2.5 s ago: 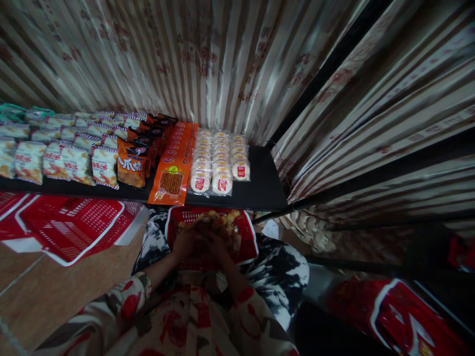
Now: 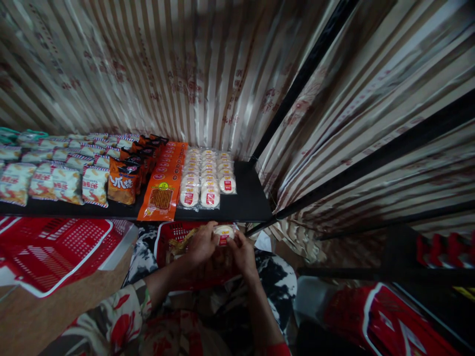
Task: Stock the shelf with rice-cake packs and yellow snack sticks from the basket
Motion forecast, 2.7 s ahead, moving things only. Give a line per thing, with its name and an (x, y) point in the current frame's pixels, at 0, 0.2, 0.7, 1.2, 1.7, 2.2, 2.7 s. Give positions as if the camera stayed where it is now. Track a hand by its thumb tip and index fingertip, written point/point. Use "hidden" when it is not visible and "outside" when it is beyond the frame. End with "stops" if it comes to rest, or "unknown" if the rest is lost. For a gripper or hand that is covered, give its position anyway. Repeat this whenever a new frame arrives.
round white rice-cake pack with red label: (224, 235) (230, 229) (237, 210) (237, 200) (233, 194) (229, 190) (229, 190)
left hand: (216, 235)/(218, 225) (220, 228)/(223, 220) (228, 217)/(229, 204) (233, 217)/(233, 202) (233, 213)/(232, 199) stops
right hand: (228, 236)/(229, 229) (235, 229)/(235, 223) (242, 212)/(243, 207) (241, 202)/(241, 199) (237, 195)/(237, 192) (234, 191)/(235, 188) (234, 191)/(236, 184)

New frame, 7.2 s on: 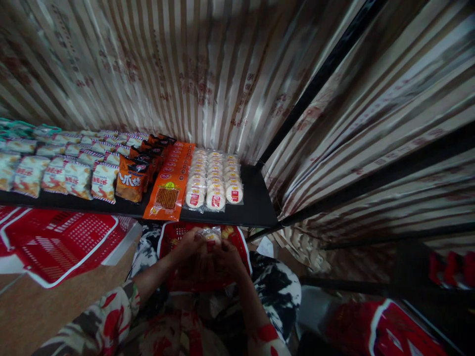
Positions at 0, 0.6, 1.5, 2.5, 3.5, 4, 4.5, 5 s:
round white rice-cake pack with red label: (212, 236) (224, 235) (240, 214) (238, 201) (237, 202) (237, 202) (238, 198) (238, 198)
left hand: (206, 238)/(205, 235) (217, 229)/(217, 230) (228, 217)/(231, 206) (231, 216)/(238, 206) (233, 223)/(239, 214) (232, 226)/(237, 223) (220, 223)/(226, 216) (211, 202)/(210, 189)

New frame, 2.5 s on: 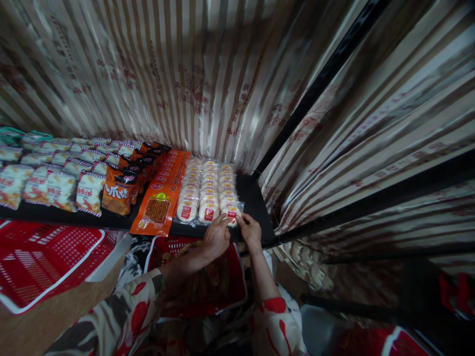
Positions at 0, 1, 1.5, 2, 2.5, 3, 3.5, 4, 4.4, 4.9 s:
left hand: (224, 231)/(231, 220) (226, 239)/(232, 228) (225, 243)/(230, 238) (212, 239)/(218, 231) (203, 215)/(203, 201) (196, 214)/(200, 200) (196, 214)/(199, 199) (198, 212)/(199, 199) (233, 222)/(235, 208) (232, 221)/(234, 208)
right hand: (237, 216)/(237, 215) (238, 218)/(241, 214) (238, 218)/(243, 214) (239, 212)/(244, 203) (210, 195)/(211, 184) (189, 181)/(192, 173) (188, 180)/(192, 173) (206, 174)/(208, 167) (240, 178)/(242, 176) (233, 179)/(233, 176)

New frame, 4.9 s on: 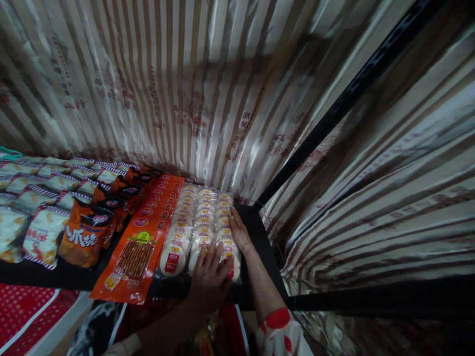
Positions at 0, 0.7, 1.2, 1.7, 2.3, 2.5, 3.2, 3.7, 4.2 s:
left hand: (231, 277)/(234, 257) (230, 276)/(232, 257) (231, 279)/(232, 257) (198, 285)/(200, 266) (189, 283)/(192, 263) (189, 283)/(192, 263) (186, 282)/(192, 262) (172, 270)/(179, 251) (161, 244)/(162, 230)
right hand: (231, 215)/(231, 209) (237, 206)/(234, 203) (236, 211)/(234, 206) (204, 237)/(203, 228) (197, 242)/(197, 231) (196, 242)/(196, 230) (196, 240)/(195, 230) (187, 244)/(184, 231) (176, 247)/(177, 231)

